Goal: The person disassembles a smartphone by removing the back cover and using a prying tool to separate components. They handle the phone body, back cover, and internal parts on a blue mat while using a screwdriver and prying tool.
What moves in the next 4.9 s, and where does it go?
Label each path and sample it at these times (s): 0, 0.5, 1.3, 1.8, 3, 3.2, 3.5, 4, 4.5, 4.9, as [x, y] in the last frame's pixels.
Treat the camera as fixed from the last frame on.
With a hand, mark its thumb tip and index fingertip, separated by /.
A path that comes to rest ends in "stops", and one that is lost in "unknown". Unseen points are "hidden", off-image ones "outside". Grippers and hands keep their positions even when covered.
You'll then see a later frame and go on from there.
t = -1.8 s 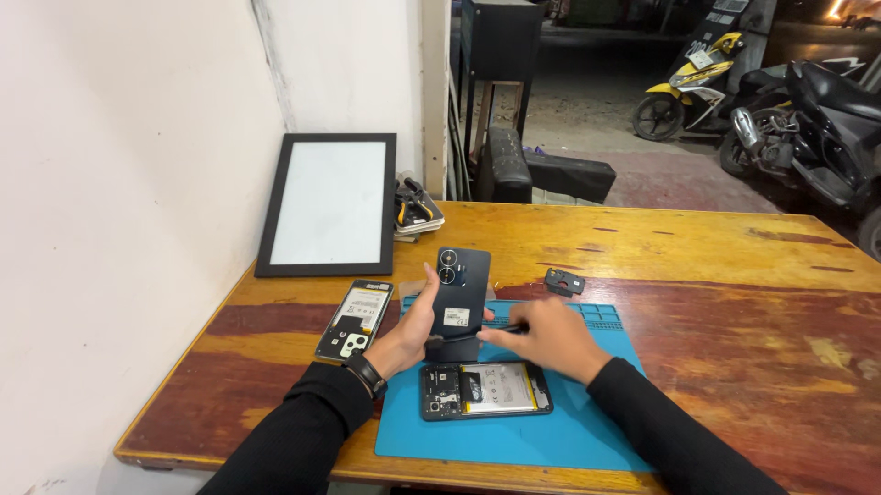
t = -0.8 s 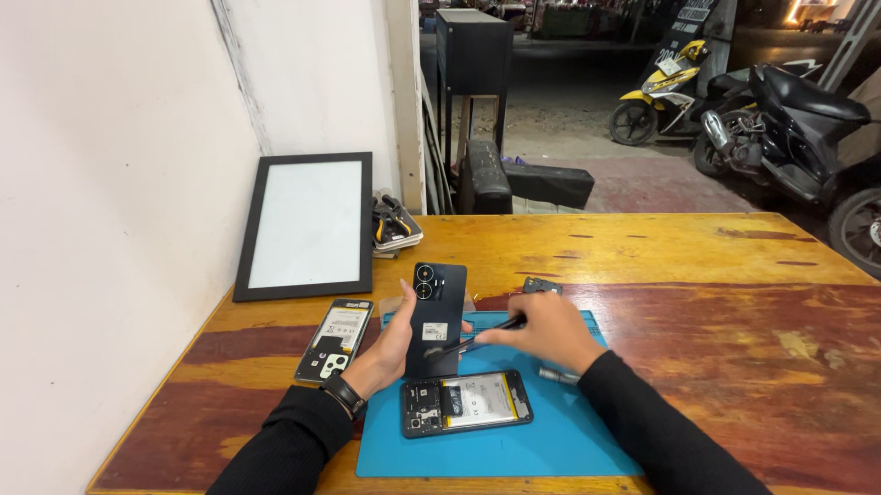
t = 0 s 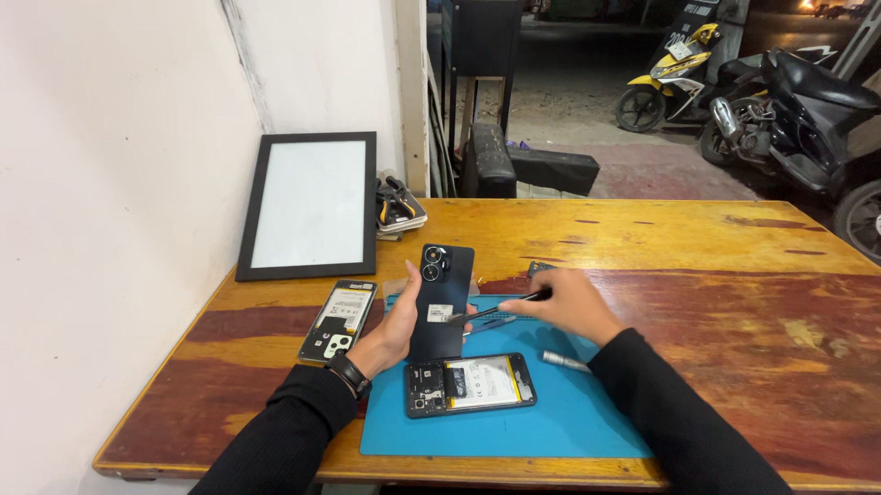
dark phone back cover: [442, 302] [442, 299] [444, 299] [441, 300] [439, 304] [443, 310] [439, 304] [410, 288] [416, 296] [416, 296]
black cleaning brush: [498, 308] [488, 313] [487, 316] [487, 300] [499, 266] [474, 279] [497, 268] [500, 260] [486, 272] [489, 277]
left hand: [409, 262]/[469, 279] [409, 262]/[466, 283] [413, 262]/[472, 277] [409, 266]/[464, 282] [415, 267]/[465, 294] [419, 271]/[466, 298] [415, 267]/[466, 291] [424, 265]/[418, 268] [431, 282]/[430, 289] [432, 281]/[431, 287]
right hand: [507, 312]/[542, 309] [495, 316]/[530, 321] [493, 317]/[524, 308] [493, 303]/[520, 299] [510, 278]/[517, 290] [495, 290]/[505, 301] [512, 279]/[518, 288] [518, 271]/[532, 287] [501, 281]/[520, 287] [504, 284]/[521, 292]

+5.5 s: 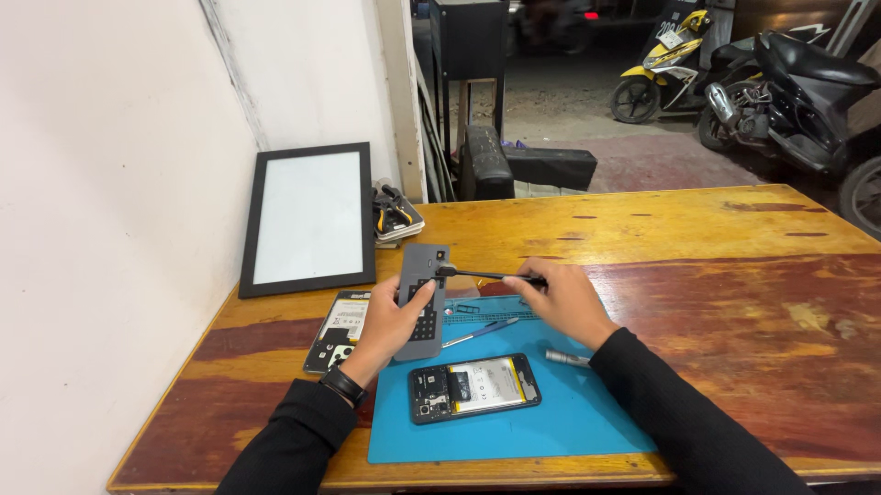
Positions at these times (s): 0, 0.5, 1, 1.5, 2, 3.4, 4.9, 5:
dark phone back cover: [421, 302] [417, 295] [419, 281] [434, 293] [430, 292] [440, 303] [429, 305] [428, 305]
black cleaning brush: [491, 275] [481, 276] [471, 286] [479, 276] stops
left hand: [433, 285]/[433, 292] [421, 277]/[425, 275] [419, 277]/[423, 262] [432, 292]/[438, 278] [429, 286]/[434, 274] [441, 303]/[446, 294] [427, 300]/[436, 298] [428, 299]/[437, 297]
right hand: [510, 284]/[522, 283] [504, 287]/[515, 296] [491, 299]/[504, 316] [495, 289]/[509, 310] [496, 287]/[510, 311] [490, 295]/[504, 332] [492, 287]/[508, 300] [492, 288]/[507, 298]

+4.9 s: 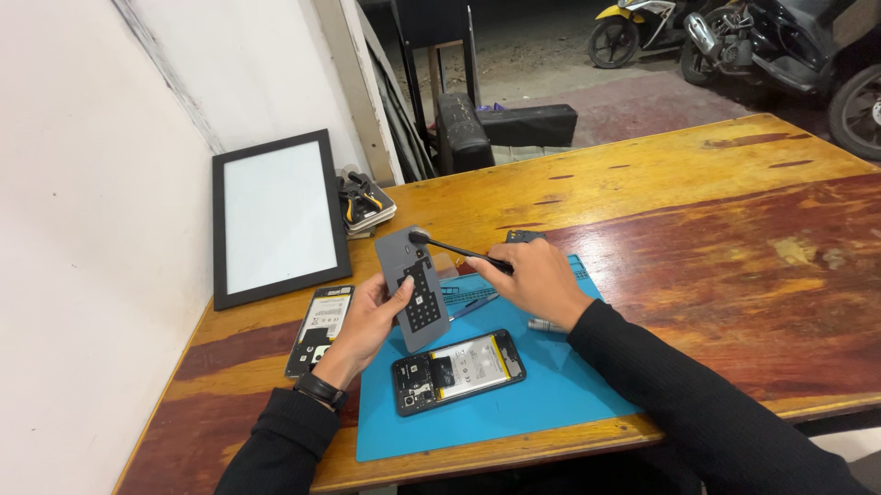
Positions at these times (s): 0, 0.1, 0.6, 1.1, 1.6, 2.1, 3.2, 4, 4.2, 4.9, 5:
dark phone back cover: [413, 289] [412, 289] [405, 290] [383, 321] [386, 332] [381, 330] [385, 321] [404, 303] [405, 305] stops
black cleaning brush: [464, 253] [463, 253] [487, 214] [441, 295] [437, 306] [450, 273] [437, 306] [443, 303] [460, 284] [445, 297] [450, 295]
left hand: [410, 284]/[420, 281] [410, 283]/[421, 280] [398, 277]/[406, 267] [379, 260]/[419, 308] [408, 284]/[412, 333] [398, 278]/[405, 332] [340, 267]/[415, 298] [346, 260]/[426, 256] [344, 262]/[424, 257] [350, 261]/[429, 258] [352, 261]/[431, 258]
right hand: [473, 262]/[491, 273] [473, 264]/[491, 271] [496, 229]/[512, 244] [454, 301]/[480, 302] [448, 312]/[480, 314] [457, 278]/[489, 297] [446, 313]/[481, 317] [452, 312]/[479, 311] [463, 292]/[490, 291] [451, 304]/[482, 311] [455, 302]/[493, 313]

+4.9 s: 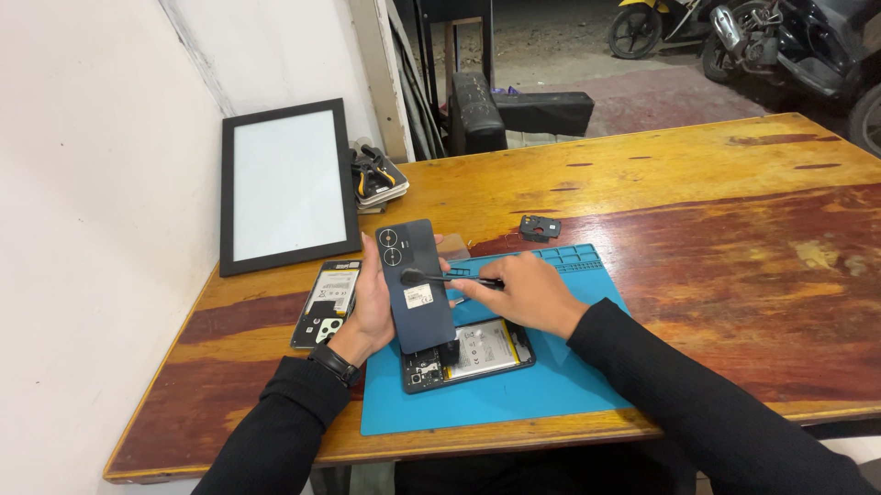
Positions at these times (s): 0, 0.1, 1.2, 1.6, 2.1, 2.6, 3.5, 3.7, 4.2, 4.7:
dark phone back cover: [416, 286] [417, 287] [382, 268] [388, 274] [412, 282] stops
black cleaning brush: [454, 278] [460, 276] [482, 268] [534, 273] stops
metal scalpel prying tool: [458, 301] [458, 301] [458, 301] [471, 280] [451, 272] [448, 277] stops
left hand: [361, 235]/[440, 238] [363, 235]/[442, 237] [324, 218]/[407, 228] [342, 225]/[409, 235] [366, 235]/[435, 251] [370, 236]/[430, 237] stops
right hand: [460, 285]/[490, 295] [464, 283]/[500, 297] [483, 291]/[477, 270] [477, 283]/[481, 280] [473, 284]/[446, 266] [475, 292]/[440, 274] stops

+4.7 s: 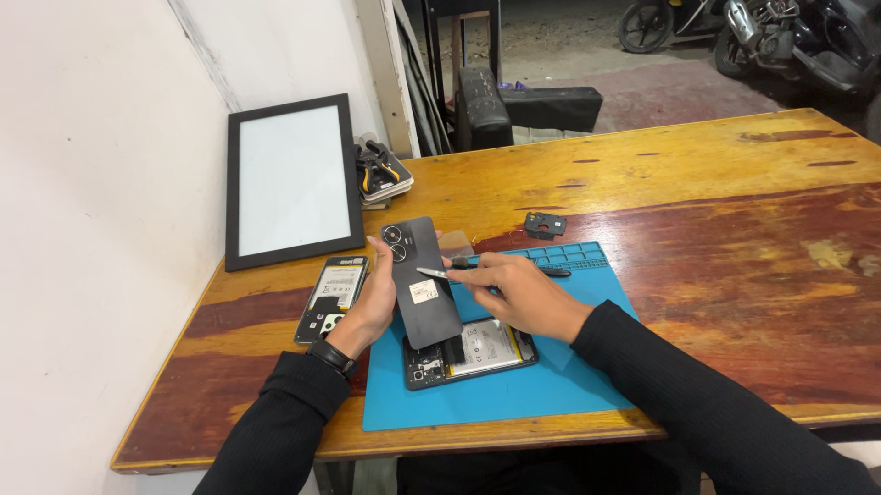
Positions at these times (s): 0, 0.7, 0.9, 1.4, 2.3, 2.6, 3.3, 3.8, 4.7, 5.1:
dark phone back cover: [421, 282] [420, 293] [421, 295] [420, 296] stops
metal scalpel prying tool: [456, 276] [461, 274] [460, 274] [461, 278] [454, 281] [445, 286] [441, 286] [444, 283] [440, 285] [438, 294]
left hand: [374, 233]/[437, 234] [380, 235]/[452, 251] [382, 237]/[452, 253] [382, 240]/[453, 259] [380, 241]/[450, 260] [381, 243]/[447, 255] [378, 245]/[436, 256] [381, 245]/[441, 262] [370, 246]/[429, 252] [374, 246]/[437, 257]
right hand: [477, 292]/[447, 272] [482, 286]/[454, 270] [484, 288]/[454, 273] [483, 290]/[453, 274] [474, 294]/[444, 278] [467, 301]/[434, 282] [459, 302]/[429, 281] [463, 300]/[433, 278] [460, 301]/[430, 283] [459, 307]/[427, 290]

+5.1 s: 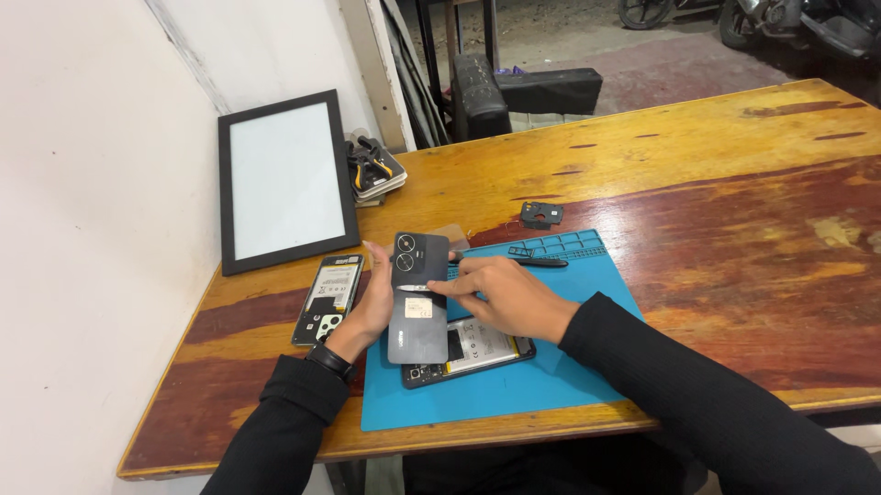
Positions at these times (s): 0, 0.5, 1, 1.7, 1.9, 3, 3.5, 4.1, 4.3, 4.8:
dark phone back cover: [418, 297] [420, 297] [419, 297] [417, 298] [415, 298] [416, 296] [418, 284] [415, 259] stops
metal scalpel prying tool: [438, 287] [442, 290] [441, 290] [435, 296] [433, 295] [444, 285] [483, 223] [463, 239] [464, 241] [457, 244]
left hand: [371, 242]/[436, 249] [372, 243]/[427, 248] [372, 243]/[425, 246] [368, 246]/[430, 250] [367, 245]/[427, 248] [374, 240]/[438, 248] [425, 252]/[439, 239] [425, 246]/[431, 216] [431, 250]/[435, 220] [435, 253]/[434, 224]
right hand: [459, 300]/[426, 284] [461, 299]/[431, 286] [459, 301]/[429, 287] [452, 308]/[422, 290] [451, 307]/[423, 290] [458, 295]/[435, 281] [494, 235]/[481, 212] [467, 248]/[460, 232] [466, 251]/[451, 235] [460, 252]/[444, 234]

